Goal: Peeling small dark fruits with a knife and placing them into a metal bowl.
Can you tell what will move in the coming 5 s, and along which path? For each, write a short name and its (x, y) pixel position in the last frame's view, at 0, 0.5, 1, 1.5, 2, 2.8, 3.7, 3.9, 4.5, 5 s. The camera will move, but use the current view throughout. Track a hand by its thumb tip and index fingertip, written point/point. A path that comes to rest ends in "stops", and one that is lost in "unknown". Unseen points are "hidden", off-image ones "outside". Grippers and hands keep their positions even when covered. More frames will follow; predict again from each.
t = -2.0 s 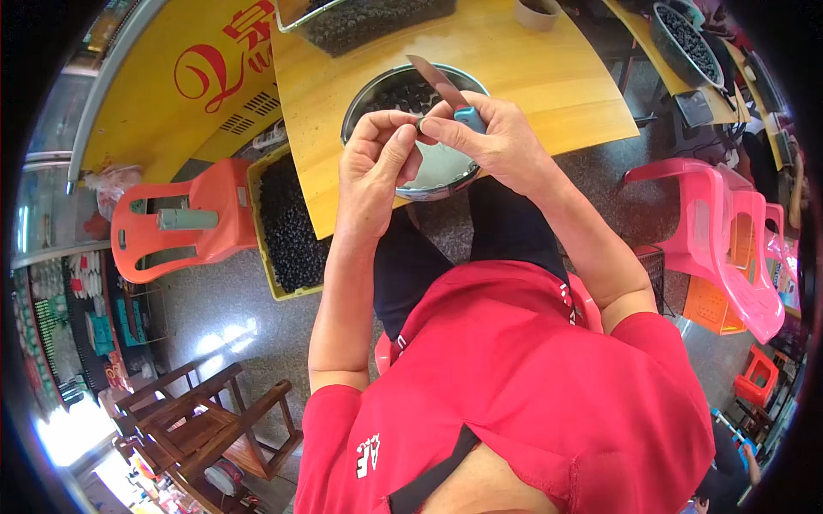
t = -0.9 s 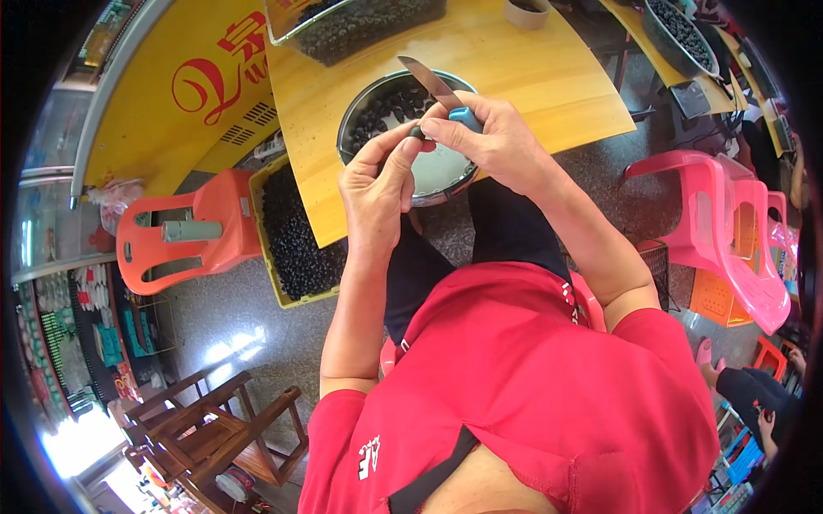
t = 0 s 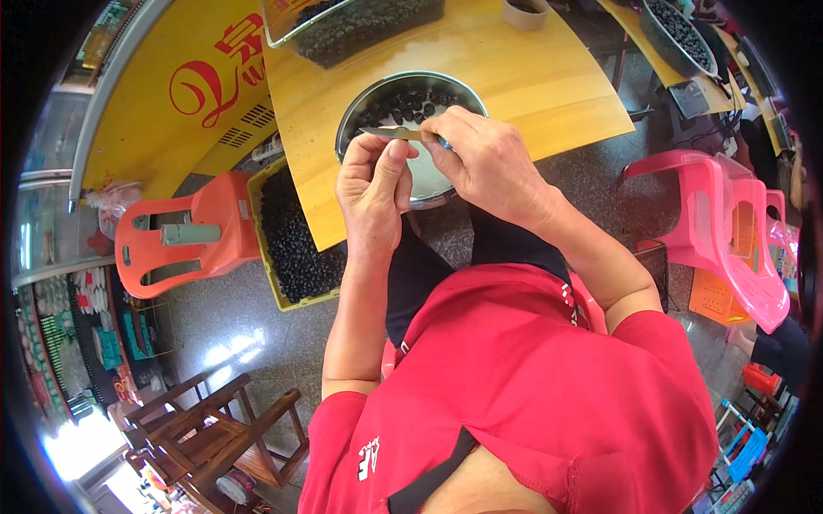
small knife with blue handle: (419, 136) (427, 113) (437, 121) (429, 143) (449, 123) (512, 105) (442, 108) (453, 103) stops
small dark fruit: (401, 136) (387, 148) (404, 157) (408, 141) (341, 192) hidden hidden hidden hidden hidden
left hand: (395, 142)/(395, 142) (387, 157)/(384, 147) (398, 164)/(401, 147) (403, 150)/(401, 145) (339, 203)/(339, 188) (275, 191)/(258, 178) (401, 154)/(401, 142) (431, 136)/(430, 120) (426, 136)/(415, 118) (426, 142)/(425, 127)
right hand: (434, 144)/(436, 133) (439, 122)/(443, 113) (413, 139)/(410, 143) (442, 148)/(444, 138) (452, 133)/(454, 127) (506, 118)/(509, 117) (451, 120)/(455, 114) (454, 114)/(457, 107) (437, 122)/(432, 126) (437, 119)/(432, 125)

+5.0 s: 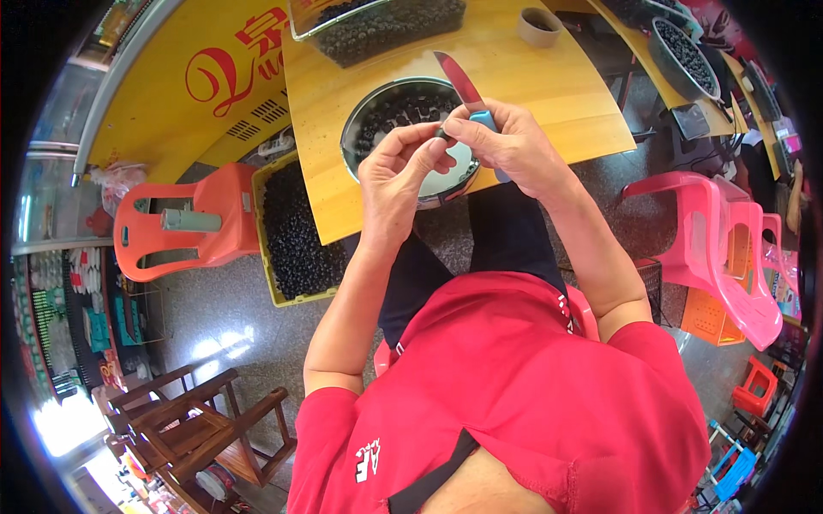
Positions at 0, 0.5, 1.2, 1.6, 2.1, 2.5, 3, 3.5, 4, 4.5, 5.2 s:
small knife with blue handle: (476, 107) (442, 139) (442, 137) (440, 120) (452, 119) (432, 148) (452, 129) (458, 130) (464, 126) (468, 108) (434, 132)
small dark fruit: (444, 134) (423, 136) (425, 137) (420, 144) (426, 150) (414, 141) (428, 160) hidden hidden hidden hidden
left hand: (440, 144)/(439, 129) (423, 145)/(422, 142) (423, 144)/(425, 142) (415, 154)/(419, 145) (423, 160)/(423, 145) (411, 152)/(413, 141) (417, 165)/(419, 152) (401, 149)/(392, 141) (420, 132)/(413, 118) (434, 139)/(424, 119) (412, 138)/(411, 133)
right hand: (454, 121)/(448, 128) (452, 143)/(456, 137) (454, 146)/(454, 137) (439, 137)/(442, 133) (430, 132)/(430, 151) (445, 153)/(443, 143) (459, 136)/(457, 129) (460, 135)/(462, 130) (461, 131)/(466, 127) (443, 123)/(441, 127) (443, 139)/(446, 129)

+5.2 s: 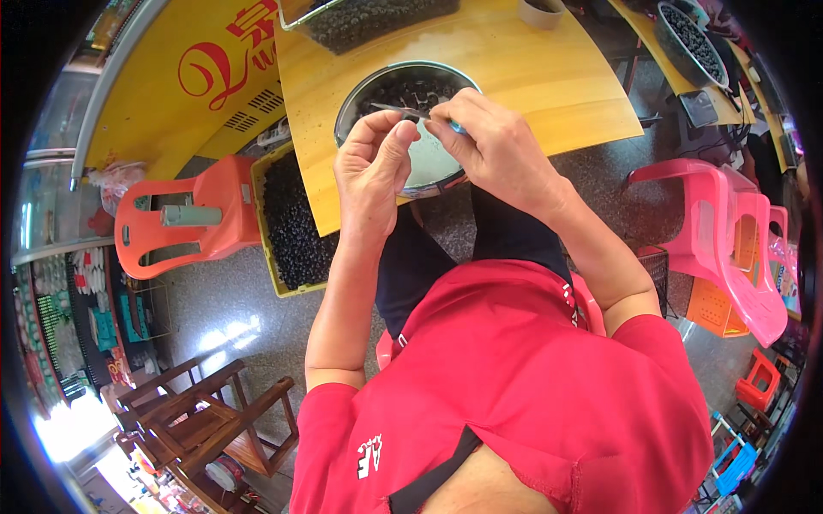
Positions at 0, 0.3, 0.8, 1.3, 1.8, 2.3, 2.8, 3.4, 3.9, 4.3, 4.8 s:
small knife with blue handle: (431, 118) (431, 122) (426, 126) (446, 94) (446, 105) (429, 98) (441, 84) (423, 107) (423, 108) (415, 112) (428, 107)
small dark fruit: (410, 118) (412, 121) (403, 128) (387, 113) (412, 134) (405, 120) (419, 110) (412, 103) (410, 104) (406, 108) (410, 123)
left hand: (407, 126)/(406, 120) (407, 129)/(405, 125) (394, 135)/(394, 133) (381, 126)/(380, 115) (411, 148)/(408, 132) (406, 128)/(404, 115) (412, 118)/(413, 109) (405, 107)/(412, 101) (403, 110)/(413, 106) (394, 115)/(409, 114) (398, 129)/(409, 120)
right hand: (440, 126)/(443, 115) (439, 130)/(444, 120) (436, 136)/(439, 127) (444, 108)/(451, 106) (419, 122)/(418, 126) (414, 116)/(426, 116) (432, 103)/(434, 103) (442, 118)/(434, 100) (442, 117)/(434, 99) (442, 122)/(430, 104) (445, 116)/(440, 106)

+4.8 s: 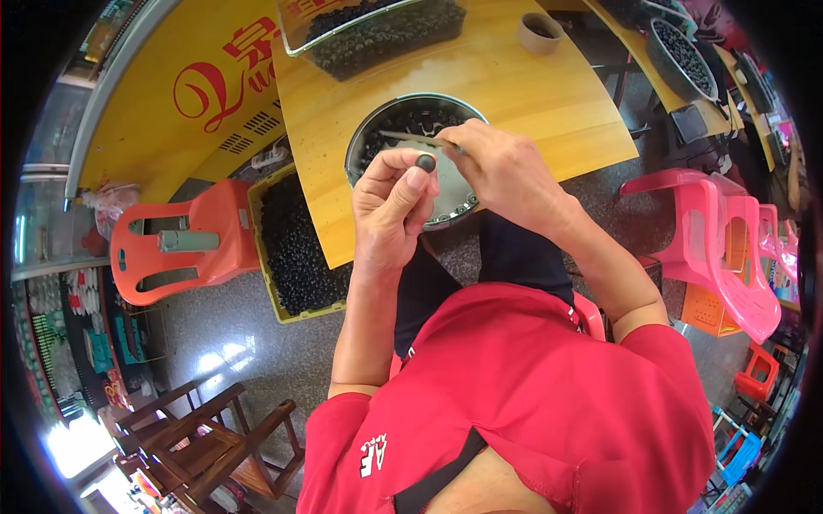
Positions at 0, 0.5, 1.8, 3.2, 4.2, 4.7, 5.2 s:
small knife with blue handle: (438, 143) (460, 132) (478, 118) (465, 122) (474, 118) (472, 119) (457, 131)
left hand: (414, 169)/(423, 159) (430, 171)/(428, 153) (406, 118)/(417, 131) (426, 143)/(427, 152) (441, 156)/(426, 141) (431, 153)/(427, 136) (421, 152)/(422, 141)
right hand: (455, 151)/(450, 141) (441, 154)/(439, 158) (478, 125)/(477, 116) (444, 145)/(440, 144) (452, 138)/(443, 139) (446, 136)/(442, 139) (451, 144)/(453, 133)

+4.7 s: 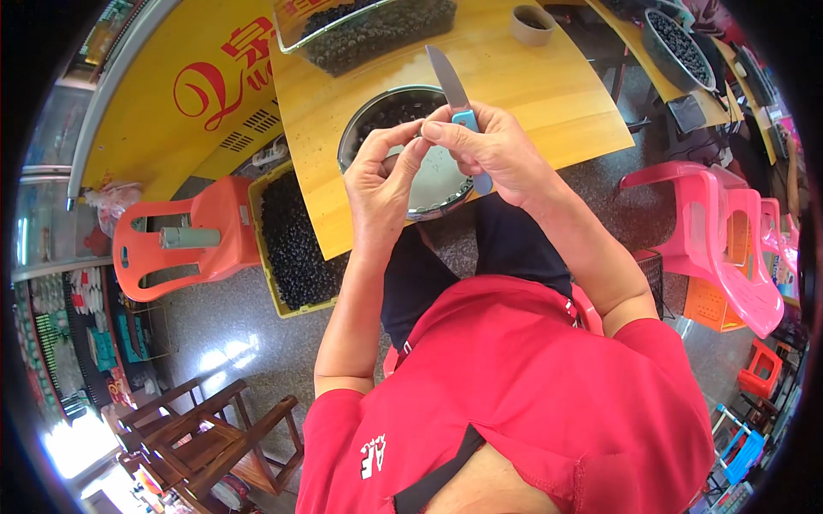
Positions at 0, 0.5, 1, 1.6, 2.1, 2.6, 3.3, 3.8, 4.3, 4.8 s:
small knife with blue handle: (460, 108) (446, 120) (437, 138) (451, 119) (453, 122) (469, 114) (475, 114) (505, 110) (499, 110) (476, 112)
small dark fruit: (422, 132) (416, 134) (420, 136) (420, 145) (425, 151) (254, 209) hidden hidden hidden hidden
left hand: (422, 143)/(418, 126) (411, 141)/(413, 132) (417, 142)/(417, 134) (422, 158)/(418, 139) (425, 162)/(418, 147) (248, 214)/(260, 203) (252, 231)/(251, 230) (427, 127)/(430, 114) (435, 140)/(435, 127) (431, 134)/(434, 121)
right hand: (434, 124)/(431, 129) (439, 132)/(442, 122) (451, 142)/(447, 129) (432, 134)/(428, 144) (433, 141)/(421, 131) (452, 126)/(450, 136) (461, 128)/(457, 129) (495, 122)/(479, 120) (491, 122)/(475, 121) (451, 124)/(444, 126)

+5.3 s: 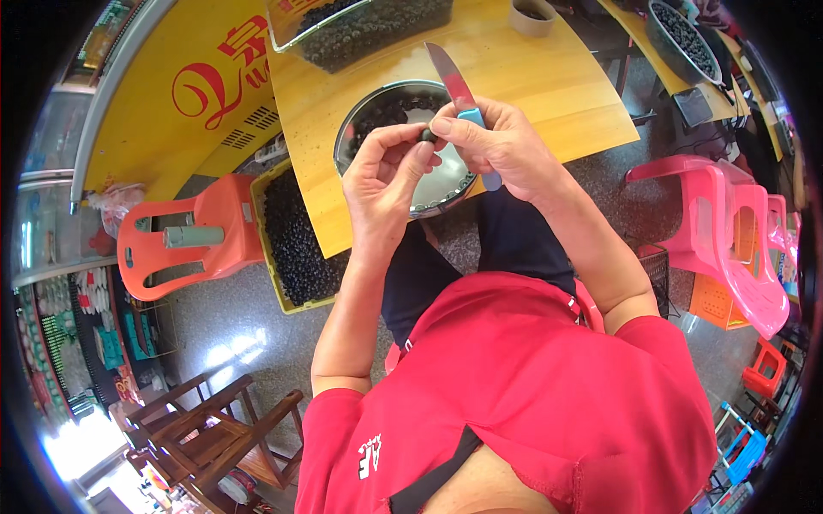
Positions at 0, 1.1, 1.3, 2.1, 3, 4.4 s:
small knife with blue handle: (465, 107) (462, 113) (461, 120) (434, 143) (439, 128) (459, 129)
small dark fruit: (428, 135) (425, 137) (427, 140) (419, 140) (374, 167) hidden
left hand: (429, 146)/(423, 126) (427, 151)/(425, 135) (427, 152)/(427, 136) (418, 151)/(414, 138) (374, 181)/(366, 166) (414, 181)/(415, 167)
right hand: (442, 121)/(436, 128) (439, 129)/(438, 141) (446, 125)/(435, 145) (447, 148)/(446, 136) (423, 146)/(419, 163) (456, 142)/(446, 142)

